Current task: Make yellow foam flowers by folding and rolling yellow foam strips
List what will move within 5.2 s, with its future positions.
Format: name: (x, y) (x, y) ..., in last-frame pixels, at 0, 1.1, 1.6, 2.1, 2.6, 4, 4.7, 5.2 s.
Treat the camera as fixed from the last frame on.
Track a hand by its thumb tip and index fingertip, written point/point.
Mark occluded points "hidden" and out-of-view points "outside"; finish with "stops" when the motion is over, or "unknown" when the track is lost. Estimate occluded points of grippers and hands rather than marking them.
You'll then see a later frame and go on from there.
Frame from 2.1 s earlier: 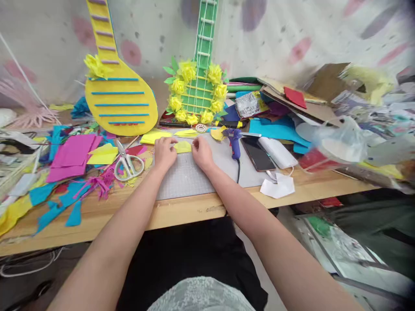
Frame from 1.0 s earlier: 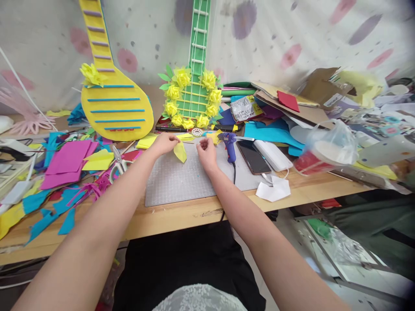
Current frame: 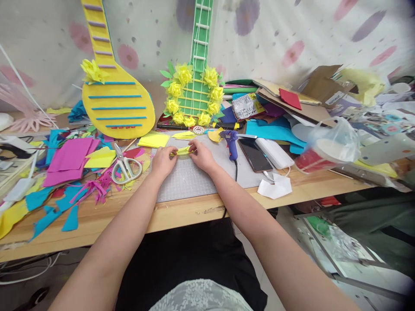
left hand: (176, 156)/(178, 152) (178, 154)/(177, 157) (179, 154)/(181, 155) (175, 156)/(181, 155) (175, 149)/(174, 148) (181, 158)/(182, 157) (180, 151)/(178, 149) (186, 150)/(183, 152)
right hand: (193, 155)/(187, 147) (190, 152)/(188, 146) (188, 153)/(187, 146) (195, 152)/(193, 144) (195, 153)/(192, 146) (189, 154)/(189, 153) (189, 145)/(192, 137) (188, 143)/(195, 139)

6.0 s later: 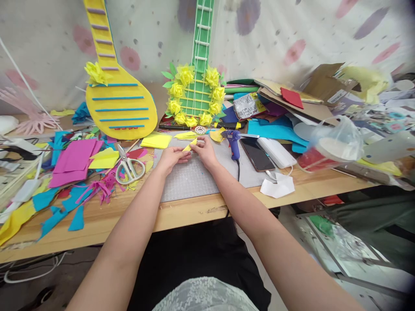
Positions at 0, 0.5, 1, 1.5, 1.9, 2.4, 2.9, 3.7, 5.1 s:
left hand: (191, 152)/(189, 151) (193, 151)/(188, 151) (194, 152)/(188, 153) (193, 154)/(188, 154) (193, 154)/(187, 154) (192, 154)/(188, 153) (192, 154)/(187, 153) (191, 148)/(188, 150) (181, 142)/(177, 150)
right hand: (190, 145)/(197, 140) (188, 144)/(196, 140) (185, 147)/(193, 140) (191, 140)/(196, 140) (197, 135)/(198, 135) (192, 141)/(197, 138) (189, 143)/(197, 136) (189, 146)/(194, 137) (196, 140)/(204, 135)

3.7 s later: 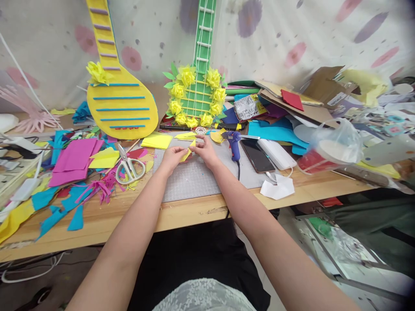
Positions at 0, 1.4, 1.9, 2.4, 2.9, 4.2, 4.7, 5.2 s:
yellow foam strip: (188, 153) (191, 148) (191, 148) (190, 145) (187, 136) stops
yellow foam strip: hidden hidden hidden hidden hidden (167, 144) (169, 144) (187, 151)
left hand: (191, 148)/(189, 151) (182, 143)/(177, 150) (190, 153)/(182, 149) (181, 149)/(174, 145) (177, 133)/(168, 123) (164, 146)/(165, 139) (168, 148)/(168, 138) (179, 155)/(179, 143)
right hand: (189, 147)/(195, 138) (196, 141)/(204, 135) (195, 142)/(203, 136) (201, 139)/(207, 136) (200, 142)/(206, 139) (191, 149)/(194, 143) (186, 152)/(188, 141) (200, 153)/(198, 147)

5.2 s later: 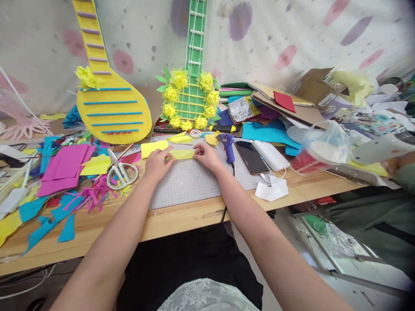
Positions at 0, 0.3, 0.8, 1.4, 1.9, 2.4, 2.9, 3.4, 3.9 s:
left hand: (173, 159)/(173, 146) (171, 156)/(167, 146) (172, 155)/(165, 146) (172, 156)/(165, 144) (172, 156)/(165, 148) (173, 156)/(168, 150) (174, 155)/(177, 157) (184, 159)/(176, 156) (186, 161)/(176, 156)

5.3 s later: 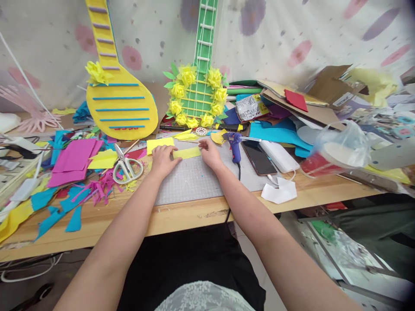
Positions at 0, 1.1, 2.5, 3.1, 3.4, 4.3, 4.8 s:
left hand: (179, 158)/(177, 152) (182, 157)/(183, 156) (184, 160)/(185, 159) (184, 161)/(185, 160) (185, 158)/(185, 159) (188, 158)/(189, 158) (190, 158)/(189, 158)
right hand: (204, 151)/(198, 143) (198, 151)/(191, 151) (193, 156)/(194, 158) (193, 156)/(195, 158) (193, 156)/(194, 158) (203, 153)/(201, 148) (195, 157)/(195, 149)

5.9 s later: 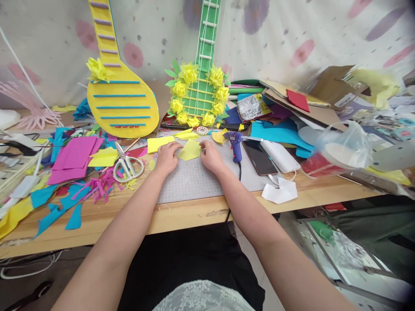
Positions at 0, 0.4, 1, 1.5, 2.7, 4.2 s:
left hand: (173, 156)/(184, 148) (176, 159)/(185, 153) (179, 158)/(183, 158) (181, 160)/(183, 155) (189, 155)/(187, 156) (189, 154)/(188, 155)
right hand: (206, 154)/(199, 146) (202, 154)/(195, 144) (201, 155)/(193, 144) (201, 155)/(192, 148) (197, 154)/(193, 148) (197, 155)/(192, 150)

